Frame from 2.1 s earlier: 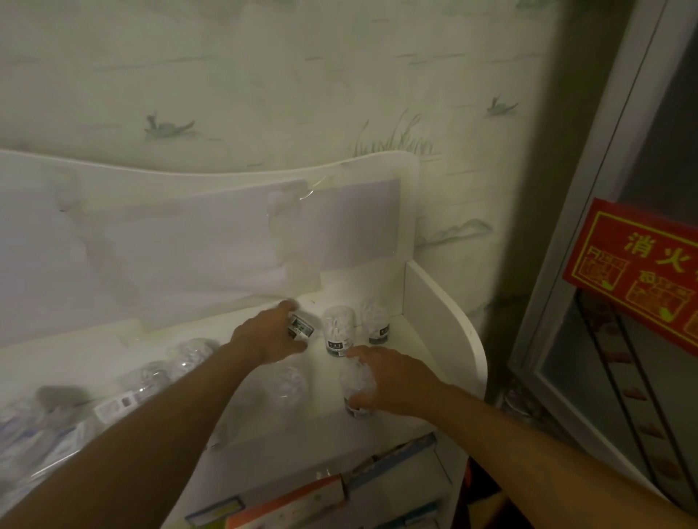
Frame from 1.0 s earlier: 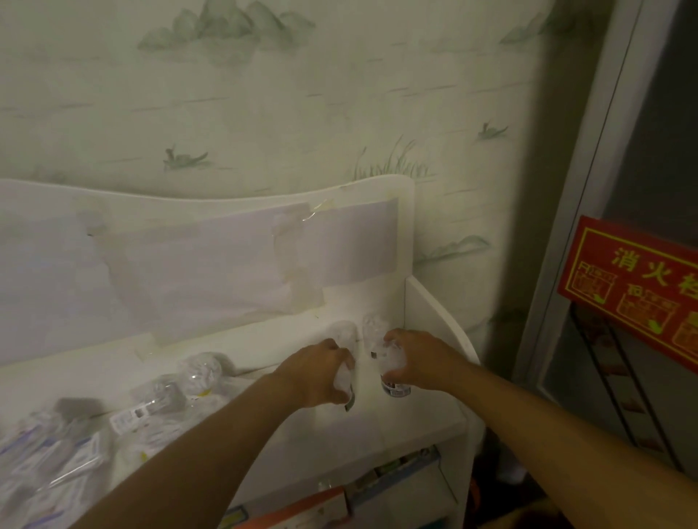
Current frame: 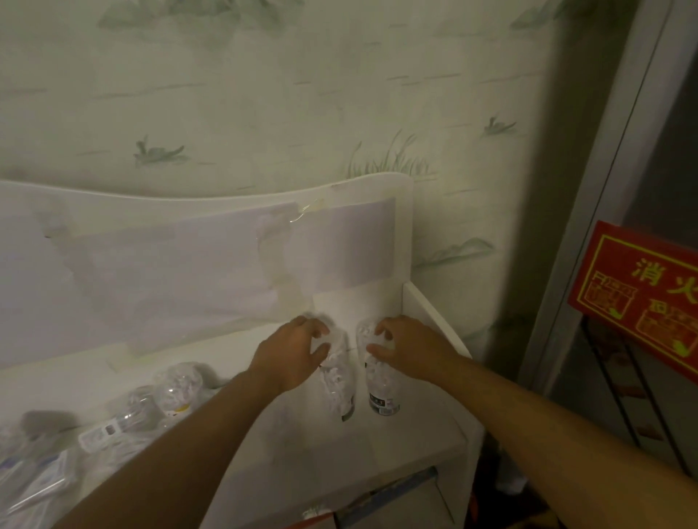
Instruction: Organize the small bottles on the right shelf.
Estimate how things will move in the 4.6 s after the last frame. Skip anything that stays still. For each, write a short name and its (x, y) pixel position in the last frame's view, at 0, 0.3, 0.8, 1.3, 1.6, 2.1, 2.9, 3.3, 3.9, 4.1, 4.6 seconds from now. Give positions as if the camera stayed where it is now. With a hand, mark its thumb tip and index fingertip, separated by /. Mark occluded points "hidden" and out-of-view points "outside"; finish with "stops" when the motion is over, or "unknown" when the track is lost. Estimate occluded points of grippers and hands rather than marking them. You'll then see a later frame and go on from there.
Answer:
clear cotton swab jar with black label: (339, 395) (339, 395) (339, 395) (339, 395) (340, 391) (335, 392) (328, 406) stops
left hand: (332, 341)/(328, 328) (335, 350)/(344, 327) (322, 347)/(333, 327) (328, 334)/(337, 328) (352, 402)/(351, 359) (339, 404)/(342, 354) (256, 381)/(264, 369) (188, 424)/(201, 400) (187, 461)/(197, 397) (185, 462)/(196, 396) (179, 418)/(185, 388)
right hand: (366, 344)/(375, 330) (365, 340)/(369, 313) (368, 340)/(368, 324) (365, 338)/(370, 318) (359, 370)/(369, 342) (373, 384)/(372, 341) (313, 366)/(311, 341) (249, 435)/(252, 390) (270, 441)/(258, 384) (269, 435)/(260, 379) (262, 442)/(252, 387)

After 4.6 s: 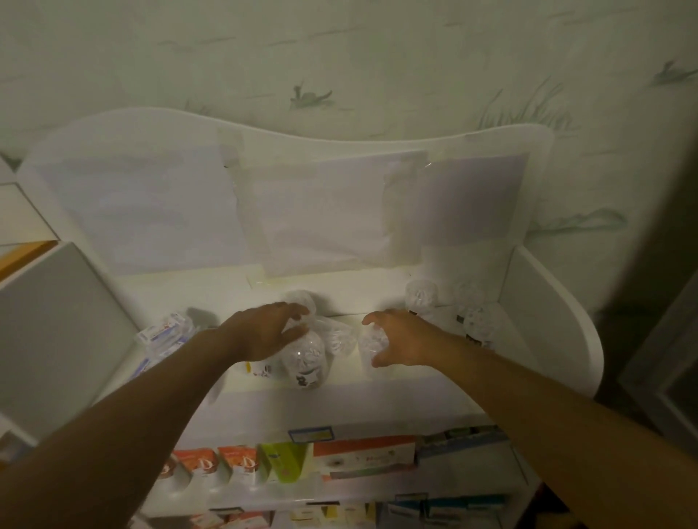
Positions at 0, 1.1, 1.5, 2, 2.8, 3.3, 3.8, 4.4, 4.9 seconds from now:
clear cotton swab jar: (374, 345) (380, 337) (384, 335) (384, 325) (382, 329) (408, 349) (485, 365) (491, 361) (495, 364)
clear cotton swab jar: (336, 337) (351, 319) (349, 322) (347, 318) (344, 332) (374, 344) (437, 368) (443, 372) (450, 370)
left hand: (308, 328)/(308, 308) (356, 327)/(363, 303) (356, 316)/(353, 299) (349, 292)/(357, 291) (356, 348)/(353, 305) (382, 368)/(385, 318) (455, 394)/(449, 340) (453, 387)/(444, 336) (459, 383)/(452, 333)
right hand: (370, 362)/(361, 317) (374, 353)/(369, 310) (377, 353)/(374, 305) (372, 335)/(378, 294) (370, 341)/(368, 302) (390, 371)/(402, 318) (475, 383)/(479, 333) (484, 375)/(484, 330) (491, 379)/(488, 331)

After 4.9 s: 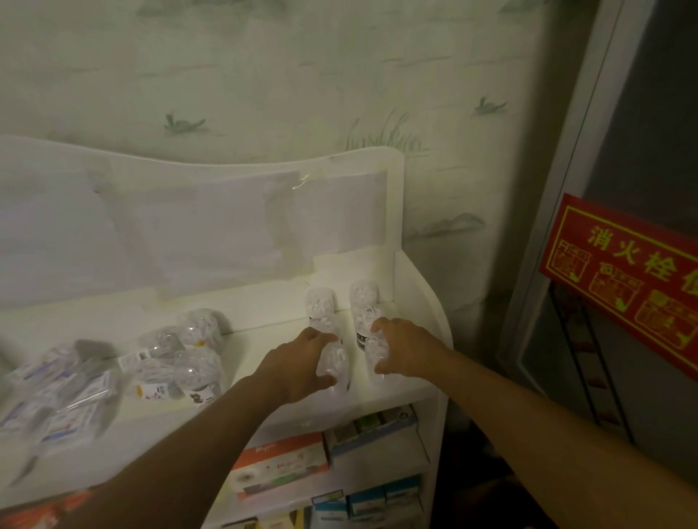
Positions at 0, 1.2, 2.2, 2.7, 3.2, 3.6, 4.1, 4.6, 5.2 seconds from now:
cotton swab jar with white and yellow label: (199, 330) (199, 330) (199, 330) (198, 329) (216, 330) (233, 329) (234, 329) (216, 330) (220, 330)
cotton swab jar with white and yellow label: (150, 350) (150, 350) (150, 350) (162, 340) (179, 342) (183, 333) (183, 341) (169, 342) (171, 336)
left hand: (340, 377)/(337, 332) (327, 359)/(317, 317) (112, 364)/(126, 343) (154, 340)/(162, 317) (175, 351)/(178, 324) (181, 336)/(174, 317) (174, 344)/(167, 324) (158, 334)/(153, 334) (127, 409)/(153, 358)
right hand: (371, 369)/(371, 327) (359, 343)/(369, 305) (186, 343)/(200, 322) (177, 335)/(202, 300) (199, 337)/(213, 304) (217, 335)/(230, 302) (219, 335)/(232, 302) (195, 332)/(207, 310) (168, 389)/(191, 338)

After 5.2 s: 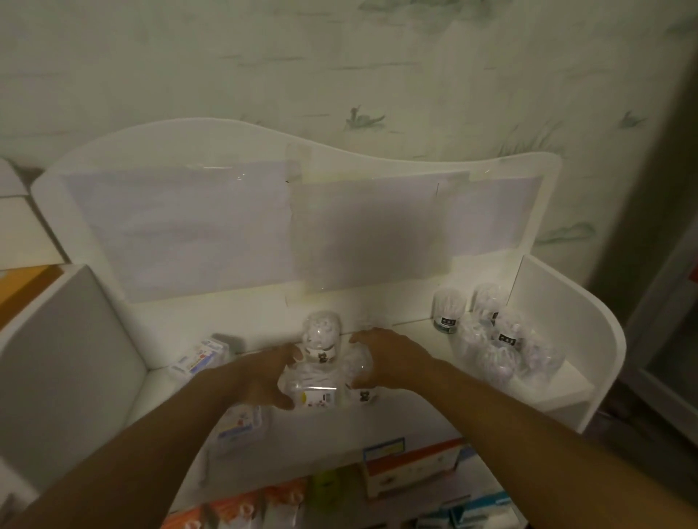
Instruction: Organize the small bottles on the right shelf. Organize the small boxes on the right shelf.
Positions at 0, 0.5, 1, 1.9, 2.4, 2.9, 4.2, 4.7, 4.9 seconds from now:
cotton swab jar with white and yellow label: (359, 373) (392, 371) (388, 373) (388, 374) (389, 368) stops
cotton swab jar with white and yellow label: (311, 387) (329, 376) (329, 384) (333, 383) (332, 386) (332, 386) hidden hidden hidden
small clear box with blue and white label: (200, 358) (200, 358) (200, 358) (200, 358) (200, 358) (200, 358) (197, 362) (186, 363) (187, 361)
small clear box with blue and white label: (219, 383) (219, 383) (219, 383) (219, 383) (219, 383) (219, 383) (223, 382) (223, 378) (231, 375)
left hand: (296, 405)/(304, 354) (334, 381)/(341, 338) (343, 386)/(333, 342) (348, 390)/(332, 339) (265, 406)/(261, 372) (182, 374)/(183, 345) (197, 387)/(192, 342) (186, 385)/(186, 344) (187, 383)/(188, 337)
right hand: (347, 385)/(348, 334) (386, 379)/(380, 334) (386, 381)/(374, 337) (383, 376)/(374, 327) (357, 361)/(347, 330) (264, 357)/(262, 331) (226, 397)/(227, 356) (228, 396)/(226, 361) (236, 396)/(236, 365)

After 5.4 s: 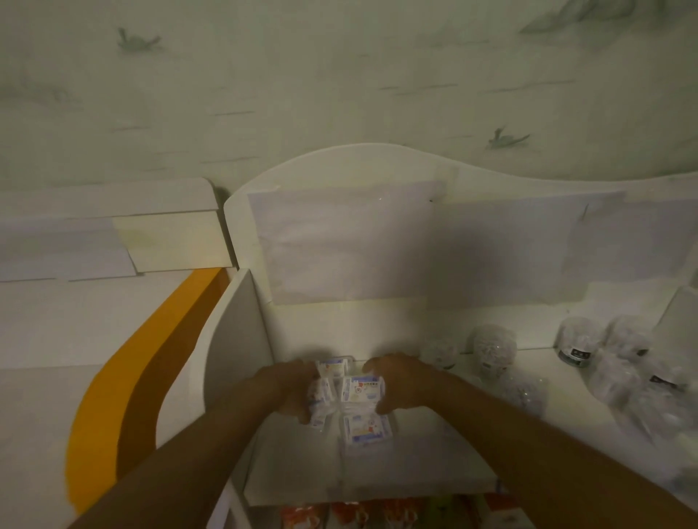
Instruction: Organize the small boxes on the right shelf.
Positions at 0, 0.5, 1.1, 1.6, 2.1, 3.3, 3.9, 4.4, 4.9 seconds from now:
small clear box with blue and white label: (320, 393) (324, 410) (320, 404) (318, 409) (318, 409) (318, 409) (314, 407) (318, 398) (319, 397)
small clear box with blue and white label: (362, 390) (367, 406) (366, 412) (366, 412) (366, 412) (366, 412) (365, 401) (366, 396) (366, 389)
small clear box with blue and white label: (336, 368) (336, 368) (336, 368) (335, 368) (317, 371) (312, 367) stops
small clear box with blue and white label: (361, 391) (361, 391) (361, 391) (361, 385) (362, 378) (366, 362) stops
left hand: (308, 417)/(318, 375) (309, 438)/(323, 383) (335, 423)/(335, 380) (343, 376)/(347, 368) (322, 377)/(324, 375) (331, 446)/(336, 379) (303, 438)/(314, 381) (334, 422)/(319, 377) (299, 417)/(322, 380)
right hand: (374, 409)/(364, 371) (380, 427)/(367, 389) (367, 380)/(368, 370) (360, 390)/(362, 385) (367, 383)/(367, 368) (340, 409)/(343, 384) (369, 428)/(359, 376) (369, 419)/(360, 368) (368, 410)/(360, 363)

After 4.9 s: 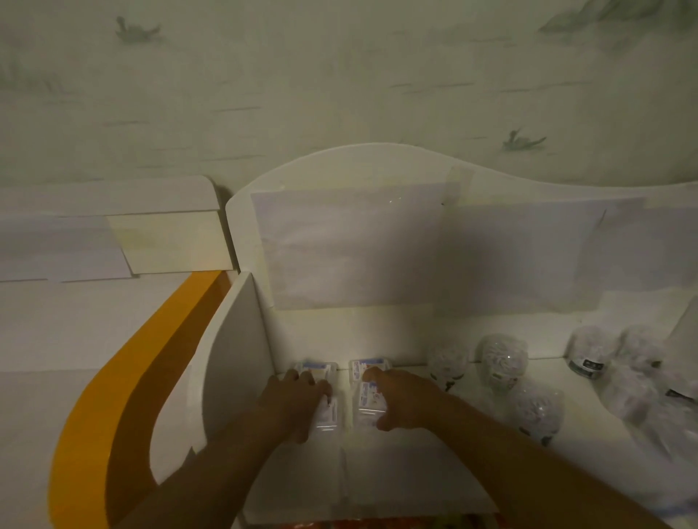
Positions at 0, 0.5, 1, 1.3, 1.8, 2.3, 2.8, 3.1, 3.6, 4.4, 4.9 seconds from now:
small clear box with blue and white label: (372, 400) (371, 400) (374, 413) (379, 411) (379, 411) (379, 411) (376, 413) (371, 411) (373, 410) (374, 411) (378, 413)
small clear box with blue and white label: hidden hidden hidden (321, 457) (322, 466) (321, 464) (309, 466) (309, 466) (309, 466) (309, 466) (320, 461)
small clear box with blue and white label: hidden hidden hidden (382, 451) (374, 463) (379, 456) (387, 459) (387, 459) (387, 459) (387, 459) (381, 455)
left hand: (301, 429)/(326, 389) (303, 434)/(321, 385) (330, 454)/(328, 393) (332, 502)/(329, 430) (327, 504)/(330, 431) (326, 502)/(335, 430) (333, 426)/(327, 397) (335, 403)/(327, 373) (335, 408)/(326, 374) (328, 409)/(329, 386) (340, 495)/(340, 429)
right hand: (374, 422)/(365, 372) (374, 422)/(365, 370) (383, 444)/(371, 383) (387, 489)/(373, 419) (380, 503)/(363, 429) (375, 500)/(367, 421) (369, 419)/(370, 390) (355, 409)/(361, 373) (362, 414)/(366, 380) (367, 419)/(370, 385) (370, 479)/(365, 421)

